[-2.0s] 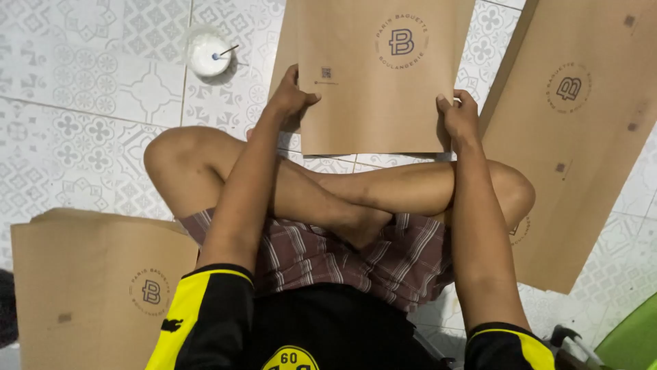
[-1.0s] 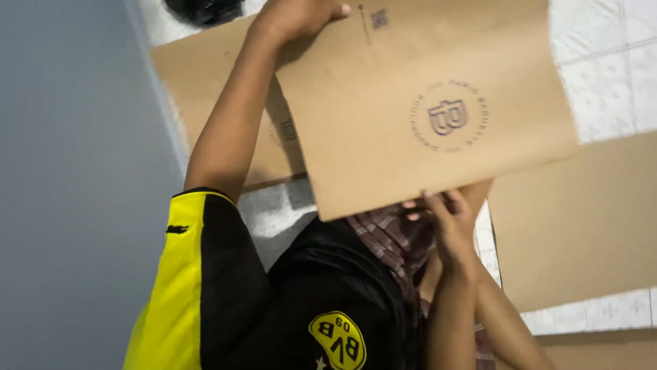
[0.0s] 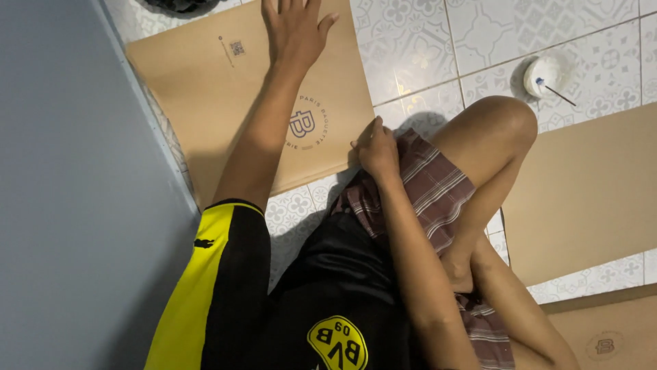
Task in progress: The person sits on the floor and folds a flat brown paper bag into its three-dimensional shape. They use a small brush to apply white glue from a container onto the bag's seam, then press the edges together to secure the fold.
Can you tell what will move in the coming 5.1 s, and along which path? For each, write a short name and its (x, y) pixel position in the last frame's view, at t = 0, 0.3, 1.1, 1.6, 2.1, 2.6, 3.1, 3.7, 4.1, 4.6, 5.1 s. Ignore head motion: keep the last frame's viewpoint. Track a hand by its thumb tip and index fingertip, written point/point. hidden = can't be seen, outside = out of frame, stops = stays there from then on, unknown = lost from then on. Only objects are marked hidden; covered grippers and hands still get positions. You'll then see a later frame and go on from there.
folded brown paper bag: (251, 101) (255, 99) (274, 89) stops
flat brown paper bag sheet: (585, 195) (585, 195) (585, 195) (585, 195) (585, 195) (578, 220) (588, 219) (593, 217) (597, 214) (601, 215) (622, 268)
right hand: (354, 142)/(379, 118) (355, 140)/(370, 125) (383, 167)/(390, 147) (591, 258)/(585, 248) (559, 276)/(559, 289) (560, 275)/(564, 282) (561, 273)/(573, 282) (569, 276)/(583, 283) (568, 281)/(577, 284) (571, 285)/(578, 286) (573, 353)/(570, 351)

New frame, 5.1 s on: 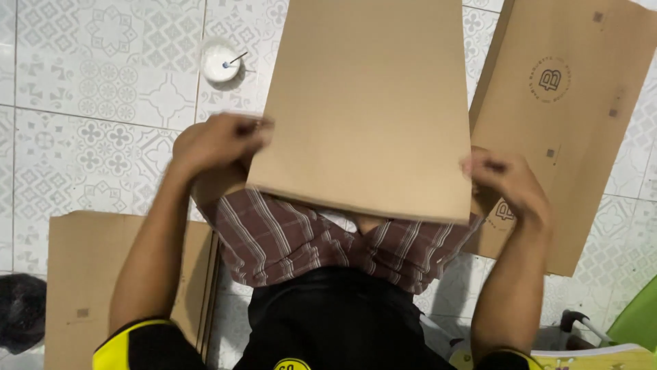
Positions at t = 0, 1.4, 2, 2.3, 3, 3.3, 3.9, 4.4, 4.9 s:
flat brown paper bag sheet: (368, 108) (372, 130) (369, 160) (365, 174) (356, 190) (351, 186) (352, 182) (346, 179) (355, 180)
left hand: (267, 142)/(271, 126) (304, 56)/(294, 43) (297, 57)/(295, 50) (293, 61)/(286, 71) (286, 102)/(282, 119) (277, 101)/(282, 115) (288, 111)/(286, 100) (285, 104)/(285, 96) (332, 103)/(324, 96)
right hand: (466, 167)/(468, 166) (445, 85)/(458, 73) (458, 91)/(470, 82) (468, 117)/(467, 112) (399, 160)/(398, 109) (384, 177)/(380, 111) (402, 150)/(386, 103) (372, 150)/(362, 110) (390, 146)/(390, 97)

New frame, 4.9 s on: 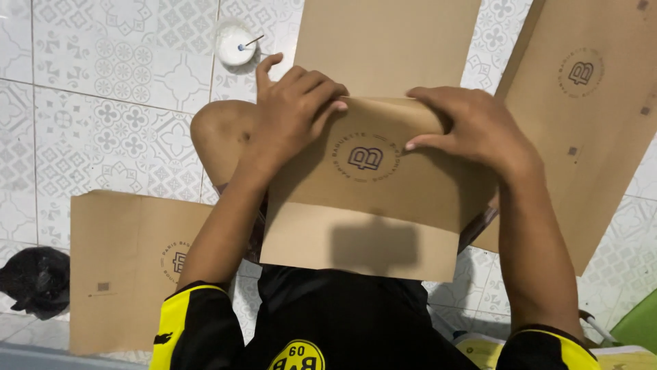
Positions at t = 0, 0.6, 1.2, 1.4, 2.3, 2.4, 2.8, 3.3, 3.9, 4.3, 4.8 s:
flat brown paper bag sheet: (370, 185) (376, 185) (379, 185) (382, 184) (387, 181) (388, 182) (385, 183) (378, 180) (362, 176) (359, 173) (354, 170)
left hand: (348, 101)/(341, 94) (398, 109)/(389, 106) (420, 107)/(410, 105) (453, 121)/(447, 112) (508, 138)/(511, 122) (512, 135)/(512, 129) (469, 124)/(470, 119) (310, 104)/(305, 75) (315, 77)/(315, 72) (298, 64)/(300, 64) (286, 63)/(288, 61)
right hand: (407, 148)/(409, 96) (432, 135)/(436, 118) (454, 135)/(468, 115) (453, 133)/(468, 124) (502, 131)/(518, 129) (508, 131)/(520, 129) (523, 128)/(520, 133) (554, 122)/(555, 125) (433, 105)/(438, 90) (399, 110)/(407, 76) (361, 83)/(361, 74)

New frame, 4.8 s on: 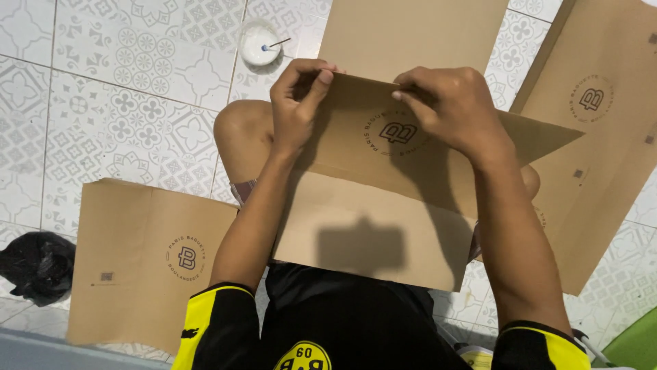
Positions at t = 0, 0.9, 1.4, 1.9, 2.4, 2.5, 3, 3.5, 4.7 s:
flat brown paper bag sheet: (382, 180) (393, 166) (392, 154) (392, 161) (393, 159) (397, 149) (429, 106) (426, 93) (396, 105)
left hand: (328, 73)/(329, 70) (313, 40)/(311, 41) (324, 26)/(321, 17) (285, 152)/(322, 137) (296, 157)/(313, 151) (297, 146)/(307, 142) (319, 102)/(308, 68) (324, 122)/(325, 85) (335, 124)/(331, 120)
right hand: (395, 96)/(396, 88) (496, 85)/(494, 74) (559, 111)/(548, 102) (485, 228)/(467, 202) (481, 221)/(470, 208) (480, 225)/(475, 205) (528, 148)/(573, 134) (441, 160)/(471, 108) (405, 144)/(392, 125)

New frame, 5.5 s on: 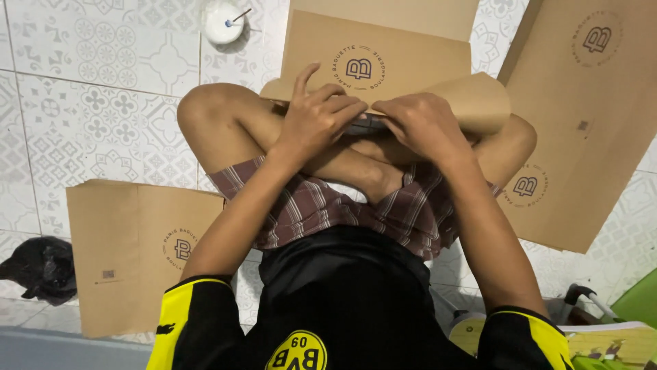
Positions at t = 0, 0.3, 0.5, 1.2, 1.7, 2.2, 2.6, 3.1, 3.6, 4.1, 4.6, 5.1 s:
flat brown paper bag sheet: (378, 74) (385, 73) (385, 75) (386, 73) (381, 40) (386, 37) (394, 32) (383, 34) (389, 30) outside outside outside
left hand: (365, 113)/(363, 106) (368, 105)/(368, 107) (368, 105)/(364, 108) (300, 113)/(306, 113) (275, 66)/(291, 54) (285, 67)/(290, 54) (298, 19)/(298, 21) (294, 69)/(296, 54) (326, 85)/(319, 70) (212, 31)/(214, 32) (203, 24)/(205, 36) (204, 23)/(199, 43)
right hand: (383, 116)/(381, 115) (377, 112)/(375, 109) (396, 115)/(393, 114) (475, 146)/(467, 140) (494, 104)/(470, 91) (454, 86)/(466, 68) (494, 47)/(474, 64) (448, 93)/(455, 74) (423, 103)/(424, 86) (327, 48)/(323, 34) (260, 17)/(262, 14) (261, 16)/(260, 28)

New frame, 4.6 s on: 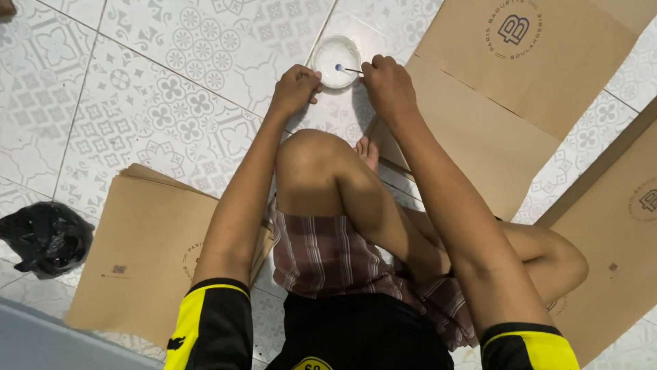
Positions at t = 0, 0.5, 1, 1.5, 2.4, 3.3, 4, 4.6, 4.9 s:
flat brown paper bag sheet: (493, 87) (493, 87) (493, 87) (487, 121) (474, 184) (483, 196) stops
small glue brush: (350, 70) (369, 81) (432, 166) (504, 169) (474, 291) (490, 255) (481, 239) (473, 242) (456, 239)
left hand: (320, 74)/(316, 83) (323, 75)/(308, 88) (406, 116)/(393, 122) (411, 110)/(394, 102) (450, 161)/(442, 124) (446, 165)/(437, 146) (439, 164)/(432, 149) (437, 168)/(430, 152) (436, 171)/(432, 155)
right hand: (371, 81)/(377, 81) (385, 94)/(378, 102) (433, 185)/(426, 185) (497, 194)/(488, 188) (491, 315)/(483, 308) (500, 281)/(498, 277) (487, 262)/(486, 260) (477, 265)/(476, 263) (468, 263)/(465, 262)

